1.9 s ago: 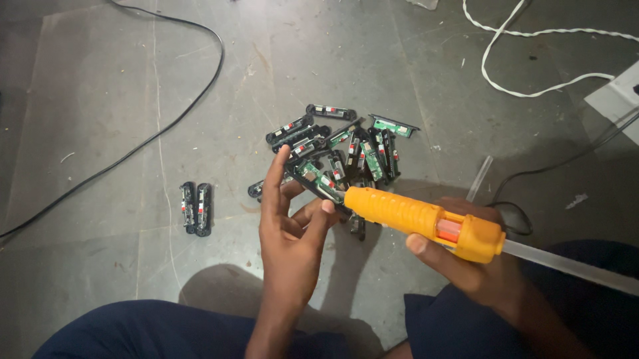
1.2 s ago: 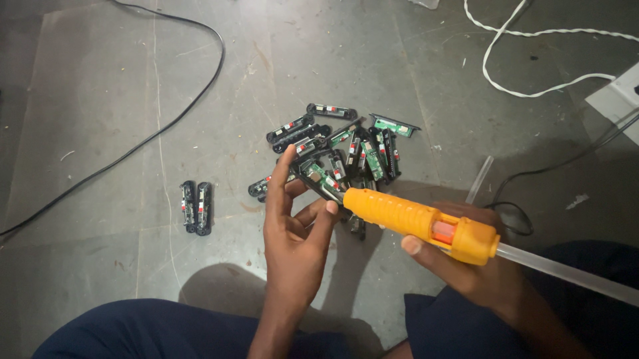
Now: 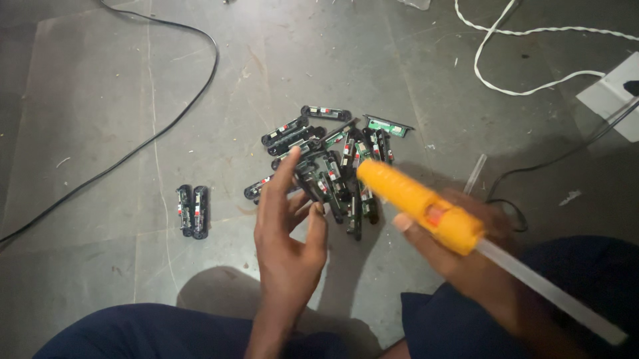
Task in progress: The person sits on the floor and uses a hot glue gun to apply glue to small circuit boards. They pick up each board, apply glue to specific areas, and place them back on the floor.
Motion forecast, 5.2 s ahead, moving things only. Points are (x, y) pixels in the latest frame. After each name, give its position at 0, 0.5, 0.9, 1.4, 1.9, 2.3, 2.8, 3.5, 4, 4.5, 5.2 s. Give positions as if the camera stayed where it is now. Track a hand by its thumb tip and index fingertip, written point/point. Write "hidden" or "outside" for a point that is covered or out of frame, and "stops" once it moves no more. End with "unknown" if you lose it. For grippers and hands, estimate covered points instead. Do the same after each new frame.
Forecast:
yellow hot glue gun: (421, 204) (447, 181) (437, 210) (423, 213) (417, 213) (416, 214) (420, 215) (448, 206) (499, 193) (532, 167) (454, 232)
green circuit board with black panel: (309, 185) (302, 181) (308, 184) (327, 184) (332, 185) (332, 185) (333, 187) (313, 186) (279, 182) (270, 184) (248, 177)
left hand: (318, 210)/(292, 149) (310, 201)/(264, 150) (315, 204)/(291, 162) (326, 209)/(317, 163) (330, 210)/(326, 164) (329, 210)/(325, 166) (330, 211)/(328, 167) (316, 203)/(294, 164) (280, 195)/(246, 168) (273, 200)/(233, 167) (256, 194)/(203, 153)
right hand: (407, 229)/(426, 224) (425, 201)/(432, 192) (423, 235)/(416, 219) (409, 240)/(414, 223) (403, 239)/(405, 223) (404, 242)/(408, 228) (409, 243)/(410, 222) (432, 236)/(426, 213) (488, 209)/(461, 195) (529, 190)/(490, 188) (430, 246)/(431, 240)

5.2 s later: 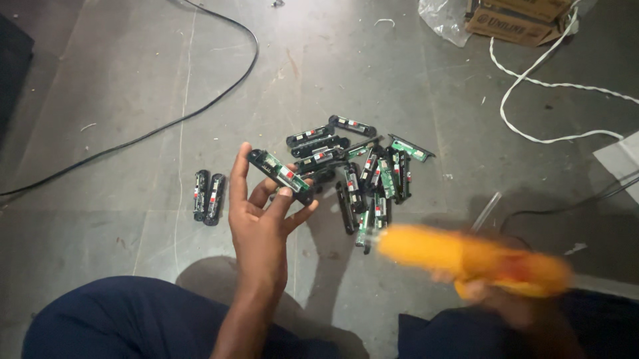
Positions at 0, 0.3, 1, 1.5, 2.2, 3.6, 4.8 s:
yellow hot glue gun: (473, 259) (481, 212) (482, 219) (545, 190) (597, 184) (439, 257) (439, 257)
green circuit board with black panel: (282, 177) (287, 181) (291, 182) (148, 163) (150, 151) (346, 203) (348, 203)
left hand: (288, 194)/(243, 146) (288, 195)/(253, 151) (303, 192)/(261, 151) (167, 172)/(89, 150) (179, 167)/(108, 144) (351, 216)/(337, 196) (355, 216)/(341, 197)
right hand: (450, 269)/(448, 265) (466, 219)/(472, 224) (462, 237)/(461, 224) (530, 193)/(512, 190) (580, 193)/(565, 196) (420, 274)/(436, 268) (415, 273)/(436, 265)

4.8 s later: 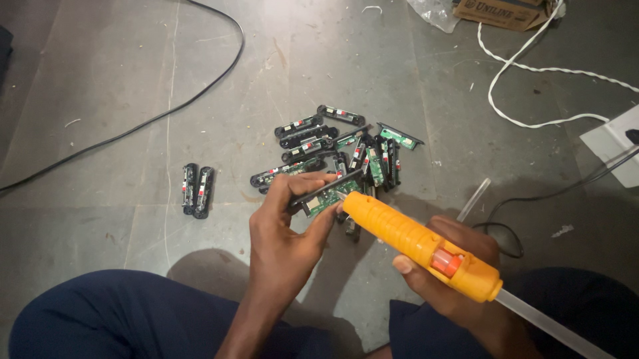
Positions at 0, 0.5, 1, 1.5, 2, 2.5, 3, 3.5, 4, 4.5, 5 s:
yellow hot glue gun: (422, 245) (422, 246) (423, 242) (426, 239) (429, 239) (430, 241) (429, 239) (432, 236) (433, 234) (432, 237) (427, 243)
left hand: (336, 207)/(320, 187) (336, 208)/(320, 187) (336, 207)/(320, 188) (335, 206)/(320, 185) (332, 208)/(308, 175) (328, 208)/(304, 181) (330, 210)/(309, 182) (328, 208)/(305, 182) (328, 207)/(304, 181) (328, 207)/(304, 181) (335, 212)/(312, 184)
right hand: (398, 262)/(419, 253) (398, 262)/(423, 256) (401, 258)/(421, 252) (405, 255)/(418, 247) (406, 256)/(420, 249) (407, 257)/(422, 253) (405, 255)/(423, 253) (409, 253)/(425, 252) (410, 249)/(424, 246) (409, 253)/(425, 248) (405, 261)/(423, 255)

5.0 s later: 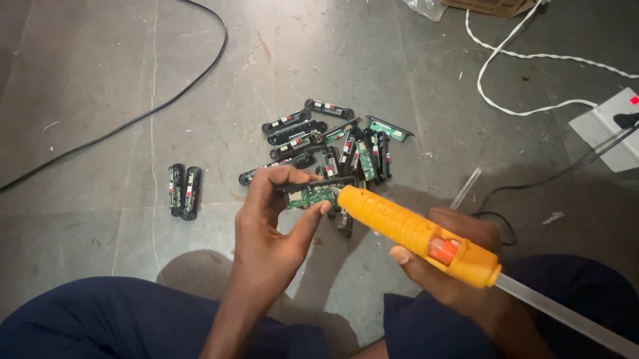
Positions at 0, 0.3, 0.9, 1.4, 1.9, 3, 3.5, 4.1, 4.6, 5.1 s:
yellow hot glue gun: (419, 234) (420, 235) (425, 230) (422, 225) (461, 213) (430, 214) (430, 212) (429, 214) (428, 217) (428, 220)
green circuit board with black panel: (316, 191) (316, 191) (311, 190) (298, 183) (279, 175) (307, 185) stops
left hand: (326, 207)/(301, 179) (324, 205)/(301, 179) (321, 204)/(296, 179) (311, 197)/(283, 174) (291, 185)/(266, 163) (314, 199)/(296, 175) stops
right hand: (398, 254)/(416, 247) (398, 255)/(416, 246) (405, 248)/(421, 245) (408, 246)/(423, 244) (453, 240)/(441, 232) (416, 234)/(415, 238) (415, 234)/(413, 234) (416, 246)/(406, 229) (409, 244)/(416, 228) (405, 249)/(410, 229)

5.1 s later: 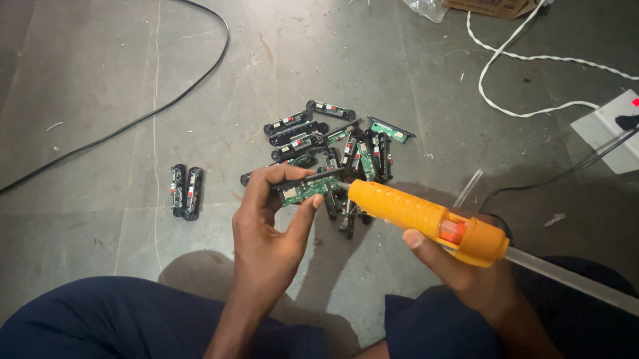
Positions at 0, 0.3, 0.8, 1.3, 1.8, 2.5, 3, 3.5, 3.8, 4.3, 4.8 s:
yellow hot glue gun: (429, 219) (427, 220) (424, 217) (482, 207) (479, 206) (423, 229) (418, 234) (415, 237) stops
green circuit board with black panel: (310, 185) (307, 184) (304, 183) (286, 172) (315, 183) (322, 190) stops
left hand: (318, 197)/(302, 175) (314, 196)/(298, 174) (313, 196)/(293, 173) (288, 185)/(270, 162) (316, 197)/(303, 165) (332, 204)/(316, 178) (332, 213)/(324, 183) (330, 210)/(319, 180) stops
right hand: (407, 248)/(412, 228) (410, 242)/(411, 224) (409, 240)/(413, 228) (458, 226)/(466, 211) (464, 225)/(450, 221) (405, 252)/(412, 243) (398, 254)/(411, 245) (396, 260)/(413, 249) stops

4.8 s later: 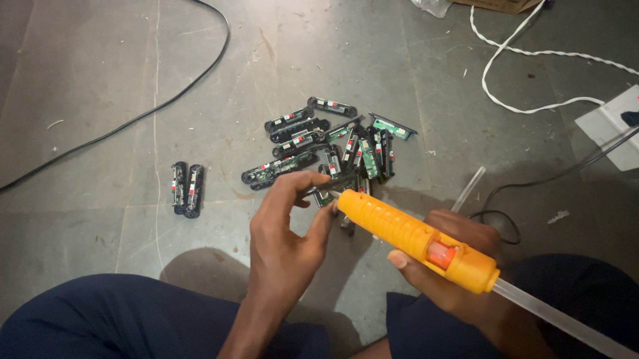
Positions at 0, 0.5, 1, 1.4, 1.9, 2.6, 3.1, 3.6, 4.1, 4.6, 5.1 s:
yellow hot glue gun: (418, 238) (418, 236) (424, 233) (421, 238) (419, 237) (555, 180) (447, 182) (435, 182) (462, 178) (468, 176) (404, 231)
green circuit board with black panel: (323, 188) (328, 185) (334, 189) (334, 187) (332, 187) (310, 179) (354, 207) (355, 208) (378, 207) (352, 186) (327, 168)
left hand: (330, 208)/(318, 178) (329, 201)/(313, 176) (335, 205)/(319, 179) (333, 206)/(315, 178) (330, 204)/(314, 178) (308, 196)/(289, 174) (350, 224)/(335, 194) (352, 222)/(341, 191) (330, 207)/(344, 214) (321, 201)/(321, 194) (299, 186)/(296, 178)
right hand: (397, 258)/(413, 250) (398, 258)/(412, 246) (403, 255)/(418, 245) (402, 260)/(417, 250) (407, 263)/(414, 252) (601, 204)/(499, 216) (415, 209)/(419, 205) (404, 215)/(404, 212) (425, 206)/(429, 201) (431, 190)/(441, 182) (387, 258)/(387, 242)

